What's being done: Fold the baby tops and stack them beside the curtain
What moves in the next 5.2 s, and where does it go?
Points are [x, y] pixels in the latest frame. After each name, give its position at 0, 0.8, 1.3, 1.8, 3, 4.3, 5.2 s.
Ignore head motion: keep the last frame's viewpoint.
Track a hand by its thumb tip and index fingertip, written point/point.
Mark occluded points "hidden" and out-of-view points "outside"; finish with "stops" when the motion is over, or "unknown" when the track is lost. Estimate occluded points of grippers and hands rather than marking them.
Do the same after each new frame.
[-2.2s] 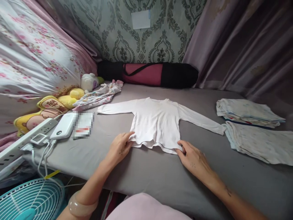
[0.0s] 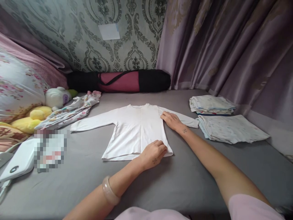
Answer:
left hand: [167, 151]/[167, 153] [166, 165]/[170, 160] [125, 126]/[128, 128] unknown
right hand: [164, 118]/[161, 119] [143, 126]/[143, 118] [152, 154]/[144, 144] [135, 124]/[135, 118] [111, 151]/[111, 150] [110, 145]/[113, 132] [145, 125]/[145, 118]

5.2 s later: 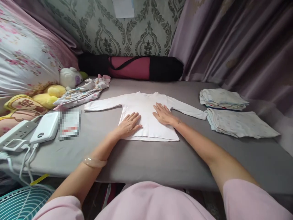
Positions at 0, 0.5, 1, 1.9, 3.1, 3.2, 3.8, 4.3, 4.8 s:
white long-sleeved baby top: [147, 115] [147, 115] [147, 115] [147, 116] [150, 116] [150, 117] [154, 115] [150, 117] [150, 118]
left hand: [141, 125]/[141, 117] [130, 135]/[132, 123] [123, 133]/[127, 127] [167, 104]/[167, 99] [172, 109]/[170, 96] [171, 110]/[169, 97] [151, 94]/[148, 94] [143, 89]/[145, 95] [143, 94]/[141, 94]
right hand: [153, 112]/[154, 105] [161, 139]/[155, 128] [185, 133]/[182, 125] [200, 98]/[199, 98] [173, 78]/[174, 78] [175, 77]/[176, 78] [172, 79]/[174, 79] [160, 89]/[160, 87] [173, 97]/[170, 97]

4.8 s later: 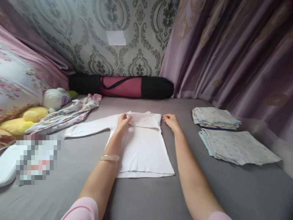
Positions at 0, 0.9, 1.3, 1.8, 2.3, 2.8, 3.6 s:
left hand: [132, 116]/[131, 115] [129, 118]/[130, 113] [138, 120]/[141, 118] [140, 123]/[137, 117] [138, 121]/[137, 117] [127, 116]/[127, 111] [81, 124]/[77, 127]
right hand: [165, 117]/[162, 117] [154, 122]/[159, 117] [143, 122]/[143, 116] [147, 123]/[152, 116] [158, 115]/[159, 112] [153, 120]/[157, 115] [126, 122]/[130, 115]

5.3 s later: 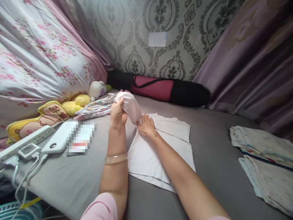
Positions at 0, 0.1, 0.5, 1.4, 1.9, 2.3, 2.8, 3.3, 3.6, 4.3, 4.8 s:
right hand: [138, 121]/[143, 115] [138, 121]/[143, 115] [154, 123]/[151, 119] [174, 124]/[174, 118] [177, 128]/[178, 121] [166, 127]/[167, 121] [159, 125]/[160, 120] [152, 125]/[153, 119] [142, 122]/[142, 116] [154, 117]/[156, 112] [168, 120]/[173, 116]

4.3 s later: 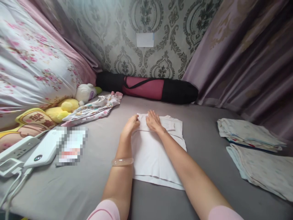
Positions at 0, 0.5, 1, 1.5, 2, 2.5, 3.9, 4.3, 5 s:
white long-sleeved baby top: [158, 149] [158, 149] [158, 149] [158, 149] [158, 149] [159, 149] [163, 168] [163, 149] [161, 137]
left hand: [137, 121]/[140, 118] [148, 123]/[145, 120] [147, 125]/[143, 118] [143, 133]/[137, 119] [125, 163]/[121, 159] [125, 164]/[121, 161] [115, 192]/[120, 190] [132, 140]/[132, 142] [137, 124]/[139, 123]
right hand: [147, 116]/[149, 112] [161, 118]/[166, 114] [166, 128]/[166, 121] [173, 144]/[171, 131] [192, 184]/[185, 170] [199, 190]/[192, 186] outside [203, 155]/[201, 153] [187, 130]/[186, 128]

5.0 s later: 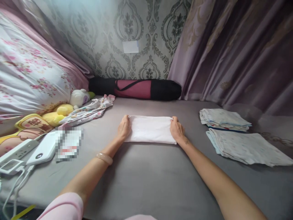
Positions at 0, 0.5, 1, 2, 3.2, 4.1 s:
left hand: [129, 120]/[131, 119] [130, 120]/[130, 121] [128, 121]/[127, 120] [144, 129]/[138, 122] [129, 128]/[128, 123] [129, 128]/[130, 123]
right hand: [172, 121]/[172, 119] [171, 122]/[172, 122] [173, 123]/[173, 123] [147, 128]/[149, 121] [169, 128]/[172, 123] [151, 129]/[151, 122]

